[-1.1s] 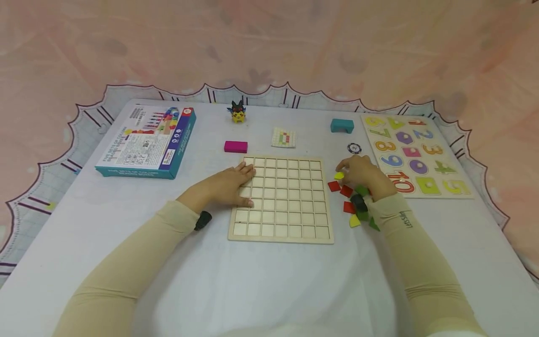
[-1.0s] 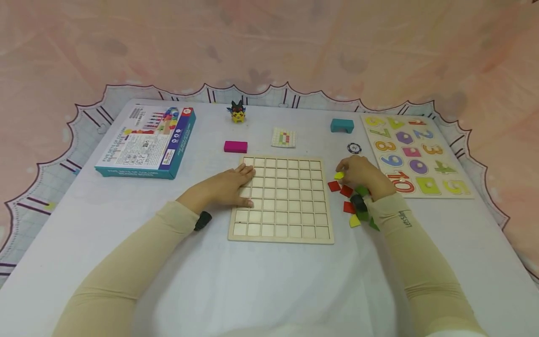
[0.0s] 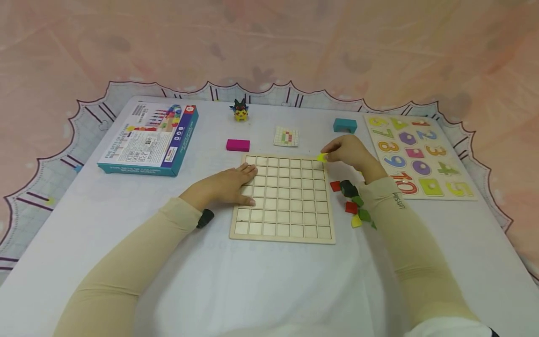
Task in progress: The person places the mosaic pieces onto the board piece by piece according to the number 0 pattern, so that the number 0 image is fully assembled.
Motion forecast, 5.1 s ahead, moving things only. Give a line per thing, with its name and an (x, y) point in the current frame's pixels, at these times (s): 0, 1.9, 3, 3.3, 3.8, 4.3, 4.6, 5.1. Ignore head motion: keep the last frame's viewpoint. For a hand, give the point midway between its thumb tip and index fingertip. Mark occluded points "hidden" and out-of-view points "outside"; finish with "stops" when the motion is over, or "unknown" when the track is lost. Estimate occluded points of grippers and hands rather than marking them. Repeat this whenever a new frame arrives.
yellow quarter-circle tile: (322, 157) (274, 171) stops
yellow quarter-circle tile: hidden hidden (365, 172) (366, 173) (350, 165) (317, 164) (302, 165) (296, 172)
right hand: (318, 155) (302, 163) (357, 174) (358, 173) (342, 162) (309, 161) (295, 162) (288, 169)

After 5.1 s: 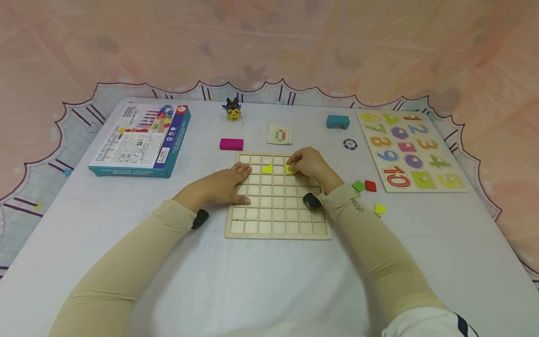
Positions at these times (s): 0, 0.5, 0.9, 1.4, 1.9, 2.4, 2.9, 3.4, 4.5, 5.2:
red square tile: (343, 186) (343, 186) (343, 186) (343, 186) (344, 186) (343, 186) (340, 181) (303, 174) (279, 170) (279, 170)
right hand: (282, 166) (282, 168) (299, 165) (335, 175) (333, 185) (334, 186) (335, 179) (298, 170) (270, 166) (295, 161)

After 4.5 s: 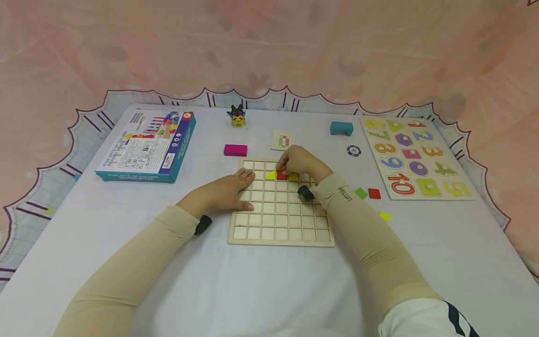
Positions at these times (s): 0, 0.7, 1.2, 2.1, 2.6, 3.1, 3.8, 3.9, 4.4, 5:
red square tile: (334, 188) (334, 188) (334, 188) (335, 187) (336, 184) (311, 181) (295, 185) stops
right hand: (274, 172) (298, 166) (326, 180) (327, 188) (332, 182) (306, 179) (289, 182) (288, 182) (288, 183) (321, 179)

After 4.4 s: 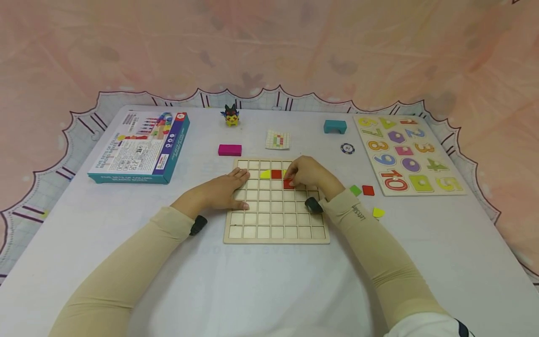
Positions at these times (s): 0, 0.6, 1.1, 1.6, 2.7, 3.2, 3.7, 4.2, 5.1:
red square tile: (368, 190) (368, 190) (368, 190) (368, 189) (365, 187) (340, 183) (309, 186) (292, 191) (289, 195)
right hand: (282, 182) (314, 177) (348, 180) (359, 186) (360, 184) (335, 180) (303, 183) (286, 187) (285, 190)

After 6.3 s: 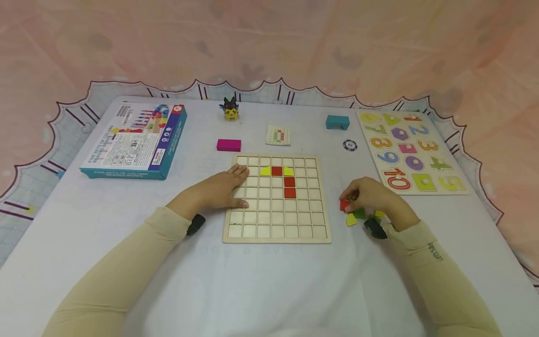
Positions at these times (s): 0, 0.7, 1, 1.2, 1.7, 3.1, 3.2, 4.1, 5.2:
red square tile: (345, 205) (346, 202) (342, 201) (334, 199) (303, 202) (291, 204) stops
yellow quarter-circle tile: (380, 214) (380, 214) (380, 214) (380, 214) (380, 214) hidden hidden (379, 210) (371, 204)
right hand: (336, 205) (337, 204) (336, 199) (328, 196) (295, 199) (301, 197) (309, 197) (372, 209) (364, 203)

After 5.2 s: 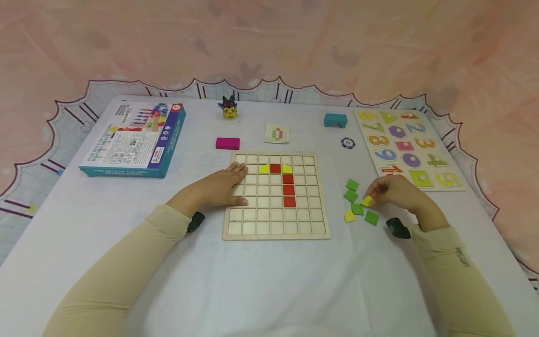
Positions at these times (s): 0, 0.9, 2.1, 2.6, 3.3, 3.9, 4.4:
yellow quarter-circle tile: (368, 201) (308, 209) (289, 214) stops
right hand: (362, 200) (303, 206) (283, 211) (309, 200) (350, 206) stops

